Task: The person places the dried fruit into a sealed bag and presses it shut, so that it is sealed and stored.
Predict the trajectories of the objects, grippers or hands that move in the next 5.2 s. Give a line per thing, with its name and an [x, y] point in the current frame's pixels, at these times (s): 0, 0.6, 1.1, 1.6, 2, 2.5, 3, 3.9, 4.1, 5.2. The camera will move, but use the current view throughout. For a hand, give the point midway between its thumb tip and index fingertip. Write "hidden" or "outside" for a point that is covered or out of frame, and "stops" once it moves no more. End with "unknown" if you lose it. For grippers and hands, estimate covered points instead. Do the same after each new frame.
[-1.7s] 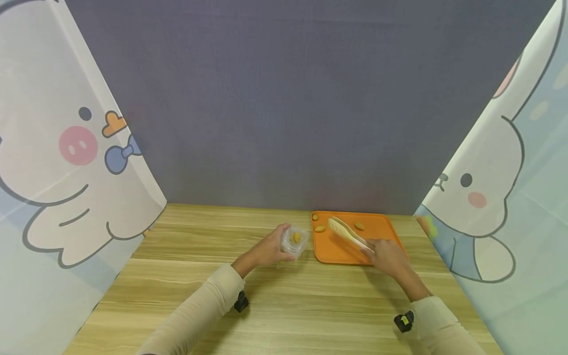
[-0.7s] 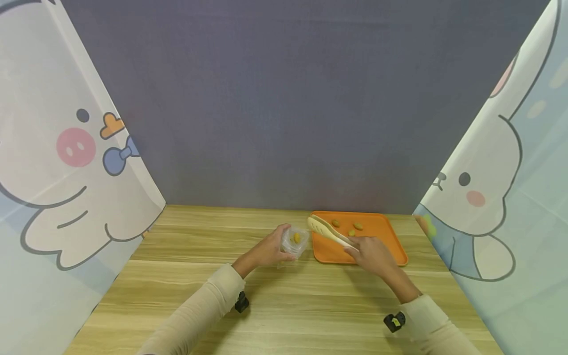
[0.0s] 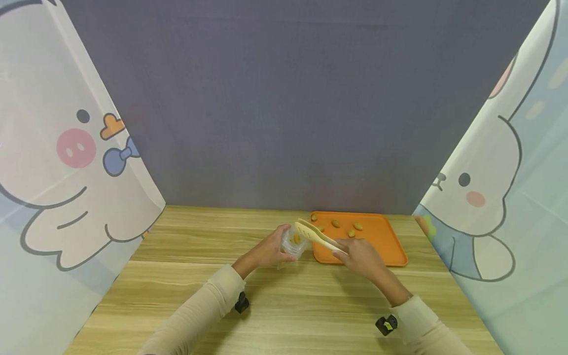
cream plastic tongs: [317, 236] [315, 234] [329, 230] [342, 228] [351, 228] [360, 232] [364, 236] [364, 238] [364, 237] [355, 234]
yellow dried fruit piece: [351, 234] [351, 234] [351, 234] [351, 234] [351, 234] [351, 234] [351, 234] [350, 233] [348, 232] [335, 224]
right hand: [335, 253] [334, 251] [348, 246] [361, 244] [368, 245] [377, 249] [381, 252] [381, 253] [381, 253] [373, 251]

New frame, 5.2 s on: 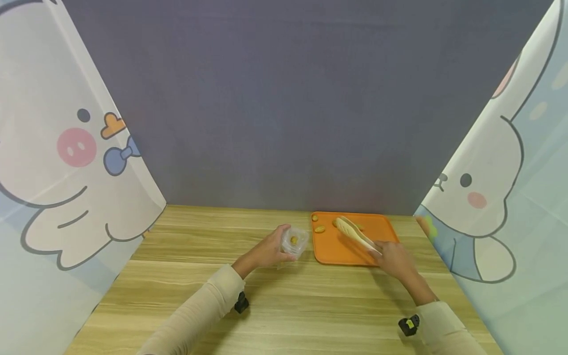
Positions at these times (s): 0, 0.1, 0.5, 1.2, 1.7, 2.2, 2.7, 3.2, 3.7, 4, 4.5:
cream plastic tongs: [356, 235] [354, 235] [349, 235] [336, 233] [329, 234] [320, 237] [317, 237] [327, 232] [343, 227] [351, 224] [360, 224]
yellow dried fruit piece: [335, 224] hidden hidden hidden hidden hidden [299, 237] stops
right hand: [374, 251] [372, 251] [367, 251] [354, 251] [347, 251] [338, 253] [335, 253] [344, 248] [360, 242] [368, 239] [378, 240]

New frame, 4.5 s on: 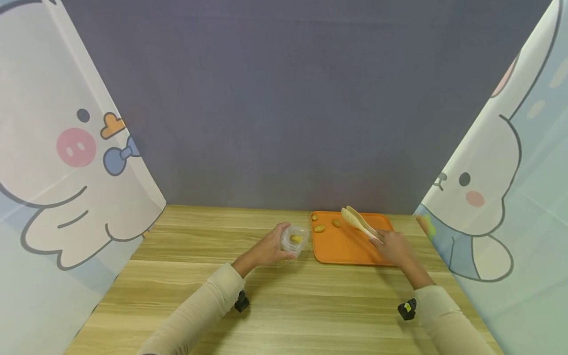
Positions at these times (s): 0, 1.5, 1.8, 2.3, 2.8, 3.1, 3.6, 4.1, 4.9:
cream plastic tongs: [359, 223] [371, 231] [371, 232] [370, 233] [370, 233] [366, 232] [362, 233] [357, 235] [346, 233]
right hand: [377, 239] [389, 247] [388, 248] [387, 250] [387, 247] [384, 247] [380, 250] [376, 252] [364, 249]

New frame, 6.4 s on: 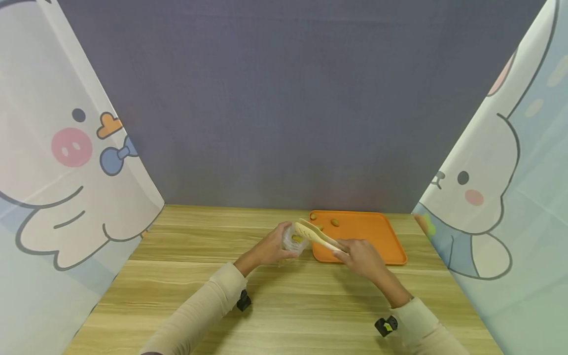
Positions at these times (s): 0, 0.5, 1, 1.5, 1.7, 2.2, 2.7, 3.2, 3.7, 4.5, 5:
cream plastic tongs: [317, 236] [318, 232] [328, 226] [339, 224] [340, 227] [336, 230] [334, 231] [332, 232] [332, 233] [336, 233] [339, 233]
right hand: [336, 253] [337, 249] [345, 242] [355, 238] [356, 240] [352, 244] [350, 245] [348, 246] [347, 248] [353, 249] [355, 249]

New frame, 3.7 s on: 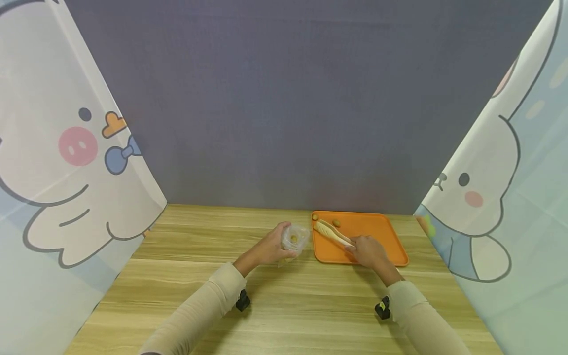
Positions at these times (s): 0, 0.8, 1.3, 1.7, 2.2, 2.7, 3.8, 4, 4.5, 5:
cream plastic tongs: [334, 234] [338, 234] [341, 234] [342, 234] [339, 234] [333, 233] [320, 235] [324, 230] [334, 225] [342, 225]
yellow dried fruit piece: [318, 229] [320, 230] [322, 230] [323, 228] [318, 227] [310, 225] [298, 235] stops
right hand: [350, 249] [355, 250] [357, 250] [359, 251] [357, 250] [351, 250] [340, 251] [343, 246] [351, 240] [357, 239]

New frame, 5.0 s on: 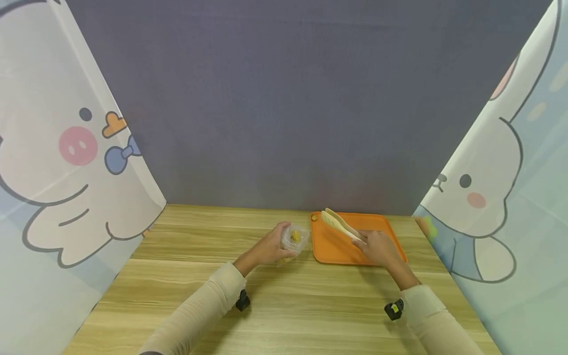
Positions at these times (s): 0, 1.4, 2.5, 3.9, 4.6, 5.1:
yellow dried fruit piece: [336, 224] [336, 224] [336, 225] [331, 226] [322, 225] [314, 227]

